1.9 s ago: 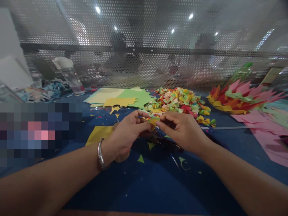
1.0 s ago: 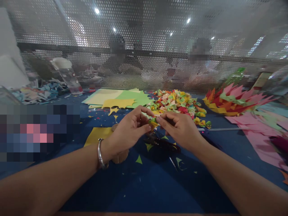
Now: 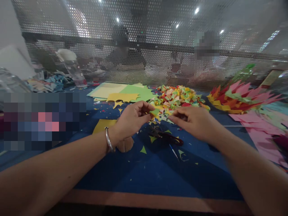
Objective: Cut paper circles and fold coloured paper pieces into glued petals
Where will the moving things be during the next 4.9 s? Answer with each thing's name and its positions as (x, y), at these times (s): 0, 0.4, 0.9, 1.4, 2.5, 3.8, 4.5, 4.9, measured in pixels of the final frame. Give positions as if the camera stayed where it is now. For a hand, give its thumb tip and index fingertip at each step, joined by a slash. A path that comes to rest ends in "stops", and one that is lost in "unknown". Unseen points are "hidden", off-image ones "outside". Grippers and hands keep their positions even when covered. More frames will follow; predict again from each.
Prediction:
blue hot glue gun: hidden (201, 129) (222, 117) (219, 94) (191, 117) (191, 117) (189, 115) (187, 115)
left hand: (154, 117)/(154, 111) (152, 116)/(152, 111) (152, 113)/(151, 108) (155, 112)/(152, 108) (154, 110)/(152, 109) (155, 111)/(153, 110) (154, 110)/(151, 109) (155, 114)/(150, 112)
right hand: (170, 118)/(175, 122) (211, 139)/(215, 140) (227, 125)/(232, 132) (220, 96)/(213, 102) (184, 122)/(179, 122) (186, 121)/(183, 125) (183, 119)/(179, 124) (183, 119)/(195, 134)

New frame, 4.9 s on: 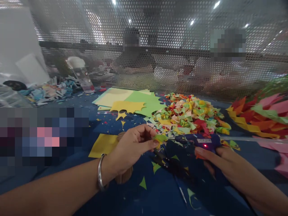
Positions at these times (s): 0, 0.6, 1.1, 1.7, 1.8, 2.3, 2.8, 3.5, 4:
green and yellow paper petal: (160, 139) (158, 138) (162, 143) (163, 147) stops
left hand: (160, 142)/(155, 137) (159, 142)/(154, 136) (164, 147)/(157, 142) (167, 155)/(162, 142) (166, 152)/(162, 145) (164, 152)/(162, 150) (163, 144)/(160, 150) (166, 155)/(162, 156) (166, 154)/(161, 156)
right hand: (196, 147)/(212, 172) (200, 155)/(223, 177) (171, 150)/(170, 144) (171, 148)/(169, 153) (170, 150)/(170, 156) (170, 150)/(169, 157) (171, 147)/(172, 156) stops

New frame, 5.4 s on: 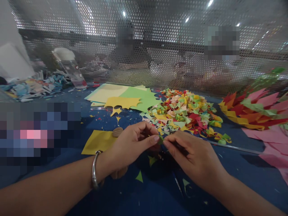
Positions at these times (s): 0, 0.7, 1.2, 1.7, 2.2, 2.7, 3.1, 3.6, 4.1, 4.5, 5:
left hand: (161, 138)/(157, 137) (164, 142)/(159, 136) (164, 142)/(159, 137) (163, 143)/(159, 138) (163, 143)/(158, 138) (164, 144)/(159, 138) (163, 146)/(162, 138) (162, 146)/(158, 138) (162, 147)/(159, 142) (160, 145)/(160, 139) (157, 145)/(160, 144)
right hand: (168, 143)/(167, 150) (164, 147)/(165, 150) (164, 148)/(165, 151) (163, 149)/(163, 150) (165, 147)/(163, 147) (167, 144)/(165, 148) (169, 143)/(167, 148) (171, 144)/(168, 147) (171, 143)/(168, 146) (169, 144)/(167, 146) (168, 146)/(165, 148)

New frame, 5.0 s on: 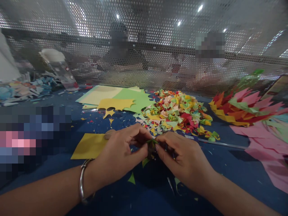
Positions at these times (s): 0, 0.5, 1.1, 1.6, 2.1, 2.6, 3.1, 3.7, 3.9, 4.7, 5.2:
green and yellow paper petal: (152, 143) (152, 143) (152, 143) (150, 144) (151, 143) (152, 143) (148, 132) (145, 127) (147, 134) (148, 137) (147, 142)
blue hot glue gun: (189, 137) (189, 137) (189, 137) (189, 137) (189, 137) (189, 137) (189, 137) (214, 132) (223, 131) (199, 141) (190, 151)
left hand: (148, 146)/(151, 144) (149, 145)/(150, 142) (148, 142)/(150, 143) (144, 144)/(150, 144) (148, 144)/(150, 144) (148, 142)/(148, 141) (143, 130)/(142, 133) (141, 127)/(139, 129) (144, 133)/(141, 133) (143, 137)/(140, 139) (142, 140)/(141, 143)
right hand: (159, 146)/(156, 148) (160, 146)/(157, 148) (160, 146)/(156, 149) (159, 146)/(155, 148) (160, 147)/(156, 149) (162, 144)/(159, 145) (191, 143)/(201, 152) (213, 137)/(214, 142) (225, 132)/(217, 134) (186, 148)/(195, 166) (181, 157)/(177, 159)

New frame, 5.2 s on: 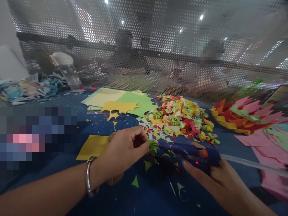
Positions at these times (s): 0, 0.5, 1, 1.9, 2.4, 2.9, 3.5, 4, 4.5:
green and yellow paper petal: (152, 146) (152, 147) (153, 146) (153, 148) (153, 147) (154, 142) (156, 144) (157, 147) (157, 149)
blue hot glue gun: (194, 156) (194, 157) (193, 158) (194, 156) (200, 148) (196, 144) hidden hidden hidden
left hand: (147, 144)/(146, 147) (147, 145)/(147, 149) (148, 146)/(147, 149) (147, 147)/(146, 149) (151, 148)/(150, 146) (151, 139)/(150, 140) (153, 143)/(149, 144) (156, 151)/(154, 147) (158, 153)/(154, 150)
right hand: (185, 162)/(180, 164) (185, 165)/(182, 169) (187, 163)/(183, 171) (188, 160)/(185, 169) (188, 153)/(195, 171) (190, 147)/(206, 168) (164, 152)/(164, 154) (161, 149)/(164, 160) (161, 156)/(160, 162)

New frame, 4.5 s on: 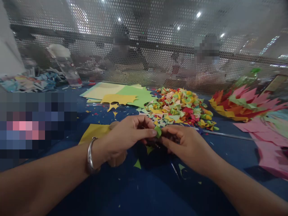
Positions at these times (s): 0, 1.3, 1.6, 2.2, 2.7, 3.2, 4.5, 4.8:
dark scissors: (161, 148) (162, 137) (171, 132) (174, 131) (174, 118) (165, 122) (165, 125) (165, 124)
folded yellow paper sheet: (95, 133) (95, 133) (95, 133) (102, 137) (117, 124) (137, 134) (142, 138) (142, 139)
left hand: (158, 133)/(154, 132) (119, 123)/(121, 119) (122, 118)/(122, 115) (117, 138)/(115, 128) (131, 111)/(128, 111) (147, 124)/(142, 121) (150, 127)/(145, 124) (151, 127)/(152, 126)
right hand: (161, 137)/(160, 143) (166, 140)/(170, 144) (170, 131)/(175, 136) (171, 128)/(175, 133) (174, 120)/(175, 123) (167, 127)/(169, 130) (166, 129)/(169, 135) (166, 130)/(170, 136)

